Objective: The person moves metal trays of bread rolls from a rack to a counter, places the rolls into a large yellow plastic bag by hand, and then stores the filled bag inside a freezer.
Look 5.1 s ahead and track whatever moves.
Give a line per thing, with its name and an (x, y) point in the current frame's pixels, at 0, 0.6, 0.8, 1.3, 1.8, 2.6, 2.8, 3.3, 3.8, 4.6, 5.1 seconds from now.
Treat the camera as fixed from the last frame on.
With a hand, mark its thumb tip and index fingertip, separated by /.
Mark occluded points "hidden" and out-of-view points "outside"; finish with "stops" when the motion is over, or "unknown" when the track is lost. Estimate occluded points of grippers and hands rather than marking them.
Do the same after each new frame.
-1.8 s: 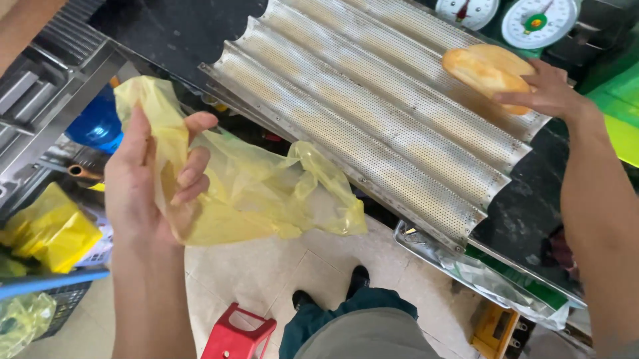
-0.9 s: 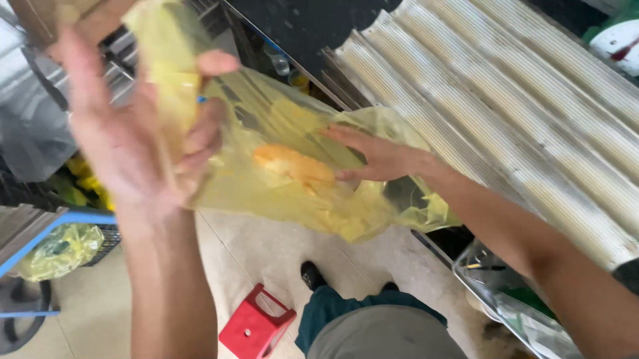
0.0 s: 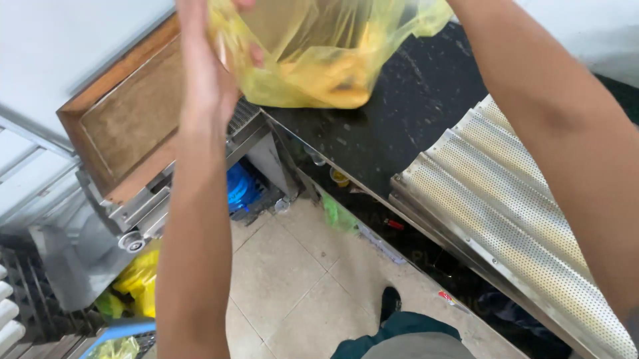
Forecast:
yellow plastic bag: (315, 50) (366, 63) (377, 87) (377, 87) (377, 87) (377, 87) (377, 87) (377, 87) hidden hidden hidden
perforated metal baguette tray: (519, 219) (519, 219) (519, 219) (600, 208) (627, 220) outside outside outside outside outside outside
left hand: outside (354, 100)/(310, 73) (397, 139)/(350, 114) (459, 187)/(414, 183) (460, 202)/(416, 192) (464, 206)/(431, 190) (463, 219)/(433, 223) (546, 257)/(539, 259) outside outside outside

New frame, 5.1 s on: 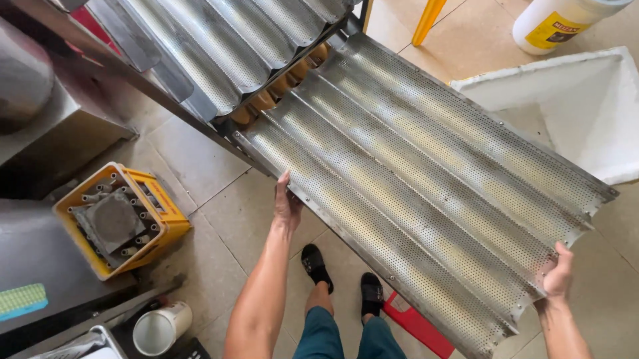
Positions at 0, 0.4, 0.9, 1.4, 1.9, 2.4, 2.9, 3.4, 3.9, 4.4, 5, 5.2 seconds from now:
perforated metal baguette tray: (414, 184) (418, 178) (412, 161) (336, 72) hidden hidden hidden hidden hidden hidden hidden hidden
perforated metal baguette tray: (282, 88) (282, 88) (282, 88) (282, 88) (282, 88) (337, 5) (363, 68) (441, 131) (557, 347) outside outside outside
pair of bread rolls: hidden hidden hidden hidden hidden hidden hidden (368, 78) (525, 200) outside outside outside
bread roll: hidden hidden hidden hidden hidden hidden hidden (400, 50) (580, 201) outside outside outside
bread roll: hidden hidden hidden hidden hidden hidden hidden (348, 126) (461, 226) outside outside outside
bread roll: hidden hidden hidden hidden hidden hidden hidden (307, 133) (414, 194) (631, 355) outside outside
bread roll: hidden hidden hidden hidden hidden hidden (290, 109) (364, 192) (428, 314) outside outside outside
pair of bread rolls: hidden hidden hidden hidden hidden hidden (372, 46) (462, 115) (607, 340) outside outside outside
pair of bread rolls: hidden hidden hidden hidden hidden hidden (329, 89) (411, 165) (501, 334) outside outside outside
pair of bread rolls: hidden hidden hidden hidden hidden hidden (415, 97) (532, 173) outside outside outside outside
pair of bread rolls: hidden hidden hidden hidden hidden hidden (373, 138) (478, 222) outside outside outside outside
bread roll: hidden hidden hidden hidden hidden hidden (336, 160) (442, 257) outside outside outside outside
left hand: (285, 174)/(295, 171) (295, 169)/(303, 166) (286, 116)/(239, 121) (223, 67)/(218, 55) (220, 64)/(221, 55) (222, 30)/(232, 45) (273, 114)/(262, 127) (316, 151)/(324, 154) (409, 245)/(418, 238) unknown
right hand: (561, 243)/(540, 232) (555, 255)/(537, 241) (516, 222)/(500, 220) (359, 57)/(357, 63) (319, 64)/(327, 65) (341, 65)/(329, 70) (418, 144)/(402, 143) (553, 253)/(521, 255) outside outside outside outside

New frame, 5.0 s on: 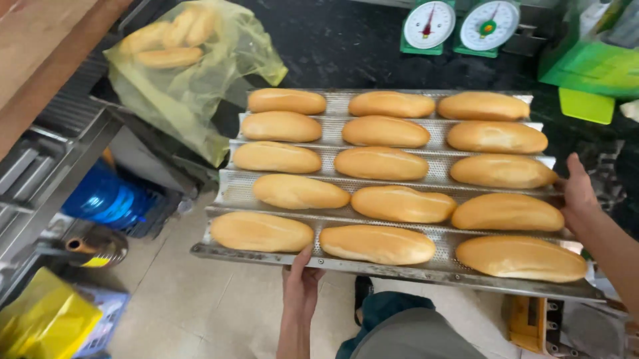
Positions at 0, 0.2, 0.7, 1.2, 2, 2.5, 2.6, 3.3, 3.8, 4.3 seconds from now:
yellow plastic bag: (190, 70) (190, 70) (190, 70) (155, 45) outside (123, 1) (153, 12) outside outside (110, 1)
perforated metal baguette tray: (389, 179) (419, 171) (411, 130) (392, 138) stops
pair of bread rolls: (280, 142) (323, 117) (325, 80) (313, 69) (111, 21) outside outside hidden hidden hidden
bread roll: (287, 102) (337, 82) (338, 52) (338, 52) (338, 52) (338, 52) (338, 52) (340, 73) (319, 141) hidden
bread roll: (300, 191) (333, 165) (324, 131) (324, 131) (324, 131) (324, 131) (324, 131) (324, 131) (299, 126) hidden
bread roll: (262, 232) (293, 194) (288, 156) stops
bread roll: (376, 244) (397, 227) (370, 186) stops
pair of bread rolls: (388, 119) (431, 111) (411, 81) stops
pair of bread rolls: (391, 183) (422, 173) (391, 139) stops
pair of bread rolls: (490, 122) (532, 130) (501, 112) stops
pair of bread rolls: (504, 192) (534, 198) (485, 170) stops
bread roll: (520, 258) (538, 259) (465, 219) stops
left hand: (300, 253)/(298, 240) (327, 216)/(329, 208) (319, 171)/(330, 184) (213, 142)/(182, 149) outside outside outside outside outside outside
right hand: (568, 154)/(541, 176) (609, 173)/(580, 185) (453, 101)/(461, 87) (334, 75)/(353, 61) (216, 43)/(207, 62) unknown

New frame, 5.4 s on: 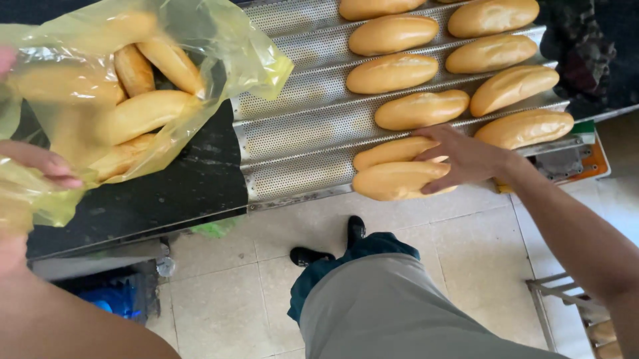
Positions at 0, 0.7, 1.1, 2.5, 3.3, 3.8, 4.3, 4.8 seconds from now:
yellow plastic bag: (125, 100) (20, 83) (38, 65) (63, 62) (132, 83) (103, 73) outside (122, 82)
bread roll: (401, 181) (116, 92) hidden hidden hidden hidden hidden hidden
bread roll: (394, 153) (92, 73) hidden hidden hidden hidden hidden hidden
pair of bread rolls: (406, 92) (406, 92) (406, 92) (406, 92) (418, 88) (375, 137) (128, 103) hidden
left hand: (26, 134)/(13, 93) outside outside outside (12, 126)/(77, 145) outside outside outside/(25, 36)
right hand: (427, 196)/(414, 150) (143, 105)/(122, 59) (387, 33)/(400, 8) (172, 52)/(160, 41) (428, 96)/(437, 75) (410, 163)/(397, 132) (161, 113)/(150, 83) (379, 21)/outside

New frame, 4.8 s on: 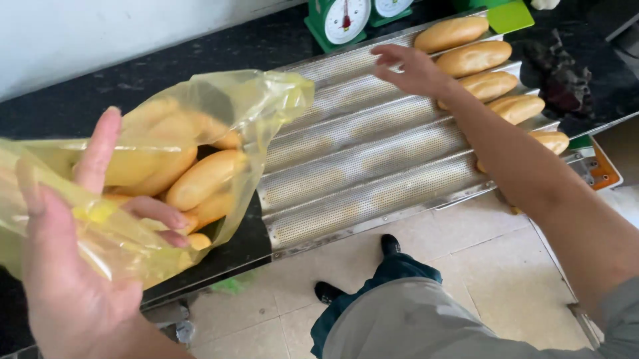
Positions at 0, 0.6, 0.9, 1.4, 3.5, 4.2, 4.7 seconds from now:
yellow plastic bag: (160, 175) (209, 150) (208, 164) (230, 147) (181, 173) (151, 195) (178, 179)
pair of bread rolls: (462, 46) (470, 39) (478, 43) (419, 77) hidden hidden hidden
pair of bread rolls: (501, 98) (501, 98) (501, 98) (501, 98) (388, 129) (144, 179) hidden
bread roll: (539, 146) (539, 146) (539, 146) (539, 146) (539, 146) (539, 146) (509, 153)
left hand: (24, 203)/(68, 142) (159, 227)/(166, 207) (201, 279)/(196, 268) (154, 214)/(132, 173) (53, 242)/(84, 190) (14, 213)/(67, 153) (67, 270)/(91, 273)
right hand: (375, 75)/(370, 52) (469, 45)/(468, 9) (493, 33)/(485, 35) (448, 90)/(424, 75) (416, 141)/(389, 131) (363, 125)/(346, 103) (522, 172)/(513, 131)

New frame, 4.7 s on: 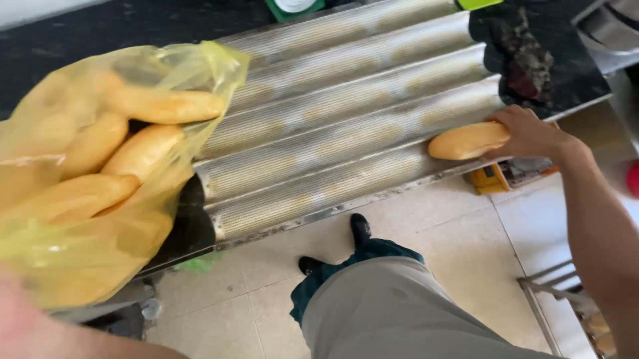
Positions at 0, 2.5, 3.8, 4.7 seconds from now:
perforated metal baguette tray: hidden (555, 344) (555, 344) outside
left hand: outside outside outside (551, 337)/(532, 328)
right hand: (483, 161)/(478, 118) outside outside outside

